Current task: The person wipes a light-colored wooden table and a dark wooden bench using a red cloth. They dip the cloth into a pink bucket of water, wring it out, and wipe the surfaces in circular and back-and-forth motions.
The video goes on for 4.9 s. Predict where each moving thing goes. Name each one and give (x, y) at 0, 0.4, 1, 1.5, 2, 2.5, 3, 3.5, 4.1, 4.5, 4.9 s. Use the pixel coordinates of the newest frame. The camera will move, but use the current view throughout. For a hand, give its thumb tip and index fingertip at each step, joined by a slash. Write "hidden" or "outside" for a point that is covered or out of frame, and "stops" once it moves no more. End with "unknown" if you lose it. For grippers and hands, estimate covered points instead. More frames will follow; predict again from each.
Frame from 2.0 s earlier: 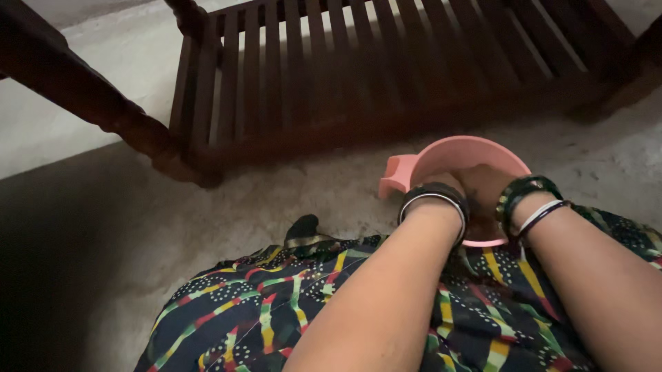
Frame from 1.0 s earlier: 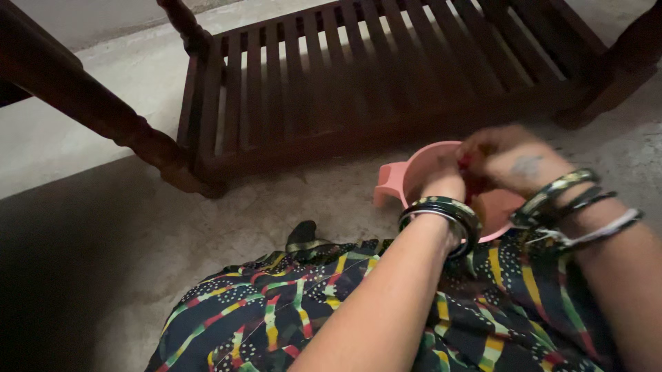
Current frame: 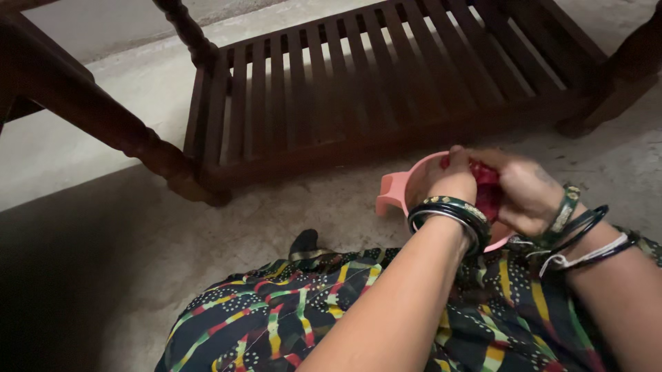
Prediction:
red and yellow cloth: (484, 186) (483, 181) (484, 187) (478, 182) (499, 165) (497, 171) (495, 176) (493, 181) (500, 163) hidden hidden
left hand: (457, 145)/(448, 162) (421, 162)/(451, 162) (449, 149)/(452, 159) (439, 142)/(464, 149) (531, 153)/(510, 146) (515, 153)/(498, 157) (484, 137)/(478, 155) (493, 125)/(486, 122) (484, 198)/(535, 167) (465, 200)/(468, 184) (458, 198)/(459, 180)
right hand: (473, 150)/(450, 158) (492, 144)/(464, 139) (467, 143)/(451, 157) (476, 145)/(465, 141) (501, 139)/(480, 150) (505, 150)/(483, 152) (483, 149)/(456, 153) (487, 210)/(465, 172) (488, 208)/(484, 213) (465, 218)/(468, 216) (467, 208)/(475, 203)

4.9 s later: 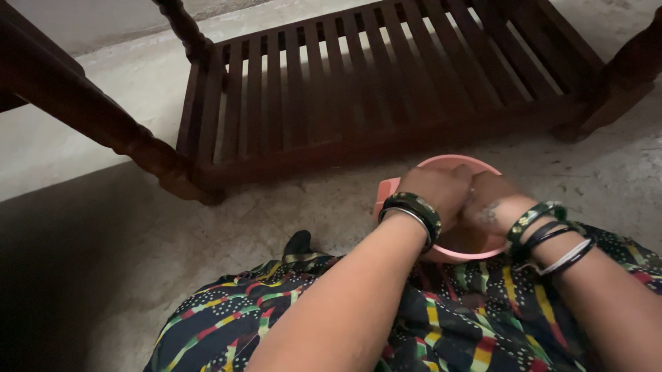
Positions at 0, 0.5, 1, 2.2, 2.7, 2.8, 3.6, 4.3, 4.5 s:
red and yellow cloth: hidden hidden (477, 191) outside outside outside outside outside outside
small pink plastic bucket with handle: (458, 208) (458, 208) (467, 206) outside outside outside hidden hidden hidden
left hand: (453, 199)/(455, 180) (446, 205)/(447, 195) (461, 192)/(465, 167) outside outside outside unknown
right hand: (461, 207)/(469, 202) (461, 202)/(466, 203) (484, 210)/(482, 172) outside outside outside outside outside outside

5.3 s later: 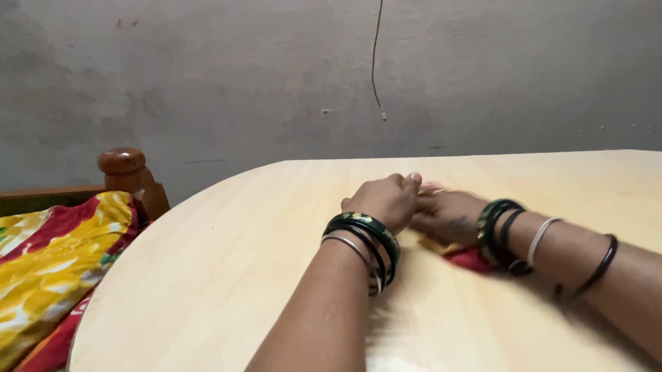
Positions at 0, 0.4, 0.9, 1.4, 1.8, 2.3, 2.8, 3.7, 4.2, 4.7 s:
red and yellow cloth: (455, 246) (477, 268) (481, 229) (472, 228) (476, 283) (491, 246) (492, 248) (534, 228) (514, 278) (517, 328)
left hand: (414, 176)/(404, 188) (437, 180)/(427, 195) (450, 178)/(436, 179) (448, 180)/(429, 181) (452, 179)/(431, 182) (454, 189)/(434, 188) (458, 191)/(435, 189) (446, 191)/(421, 190) (447, 190)/(428, 190) (444, 188)/(422, 188)
right hand: (412, 222)/(416, 223) (424, 243)/(423, 235) (450, 221)/(470, 229) (453, 228)/(453, 216) (411, 247)/(408, 248) (485, 240)/(486, 240) (451, 222)/(449, 228) (522, 222)/(524, 221) (434, 239)/(419, 236) (463, 274)/(451, 270)

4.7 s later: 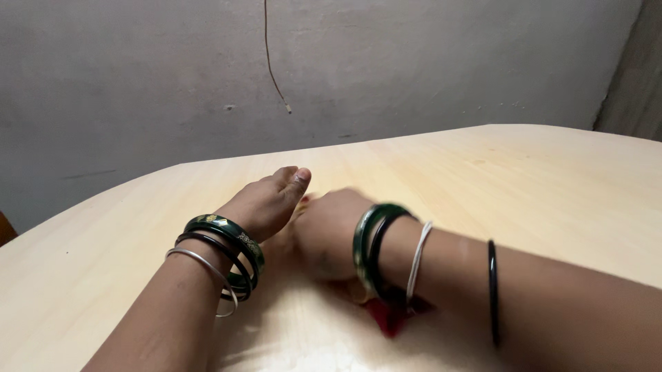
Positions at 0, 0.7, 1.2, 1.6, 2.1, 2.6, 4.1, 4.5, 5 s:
red and yellow cloth: (374, 300) (396, 285) (404, 252) (392, 282) (398, 292) (408, 237) (400, 229) (361, 203) (399, 226)
left hand: (304, 172)/(296, 173) (306, 174)/(298, 174) (305, 174)/(295, 174) (304, 171)/(299, 171) (305, 174)/(295, 174) (304, 175)/(293, 175) (294, 182)/(287, 179) (281, 188)/(284, 171) (269, 197)/(281, 182)
right hand: (324, 256)/(320, 253) (337, 238)/(342, 238) (376, 206)/(378, 204) (296, 232)/(287, 231) (329, 237)/(339, 237) (369, 187)/(381, 189) (371, 194)/(376, 191) (303, 251)/(284, 246) (363, 203)/(369, 195)

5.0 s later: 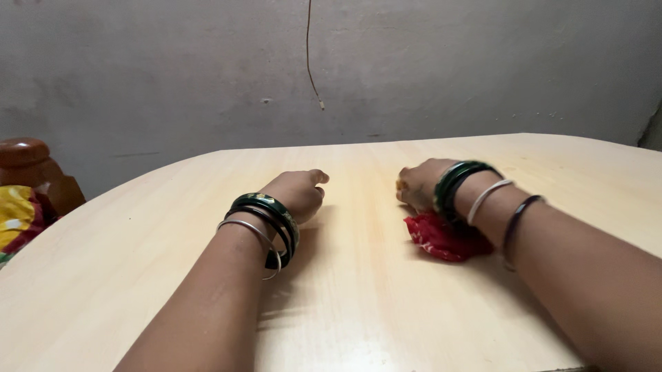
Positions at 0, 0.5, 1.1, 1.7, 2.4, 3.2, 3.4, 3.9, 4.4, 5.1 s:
red and yellow cloth: (437, 229) (399, 268) (391, 271) (418, 266) (399, 265) (381, 263) (391, 226) (387, 272) (399, 251) (408, 222)
left hand: (314, 192)/(323, 179) (313, 197)/(320, 176) (312, 203)/(322, 177) (298, 199)/(322, 174) (300, 193)/(324, 171) (306, 202)/(319, 172) (295, 196)/(320, 173) (306, 200)/(321, 173) (298, 194)/(322, 169) (323, 195)/(337, 177)
right hand: (403, 205)/(407, 198) (336, 243)/(310, 226) (325, 241)/(307, 229) (409, 235)/(413, 230) (372, 231)/(381, 232) (311, 243)/(313, 226) (363, 206)/(381, 197) (312, 247)/(310, 232) (347, 223)/(342, 210) (425, 207)/(405, 207)

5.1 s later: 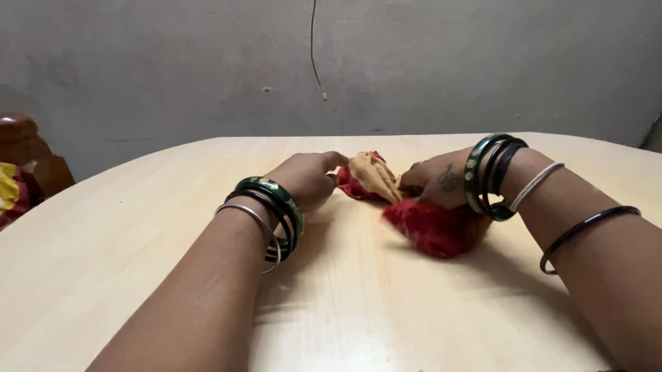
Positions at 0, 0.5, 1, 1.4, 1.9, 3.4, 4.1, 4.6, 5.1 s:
red and yellow cloth: (412, 209) (403, 211) (378, 219) (384, 200) (367, 180) (349, 200) (359, 206) (385, 191) (364, 189)
left hand: (328, 180)/(341, 163) (327, 182)/(348, 169) (341, 187)/(340, 167) (327, 172)/(341, 159) (325, 176)/(336, 164) (294, 153)/(305, 135) (291, 159)/(309, 143) (295, 164)/(317, 146) (292, 168)/(315, 150)
right hand: (429, 194)/(409, 195) (418, 201)/(409, 201) (343, 238)/(320, 218) (429, 253)/(367, 175) (391, 199)/(374, 177) (352, 221)/(345, 189) (362, 223)/(365, 206) (398, 201)/(393, 190) (376, 199)/(372, 192)

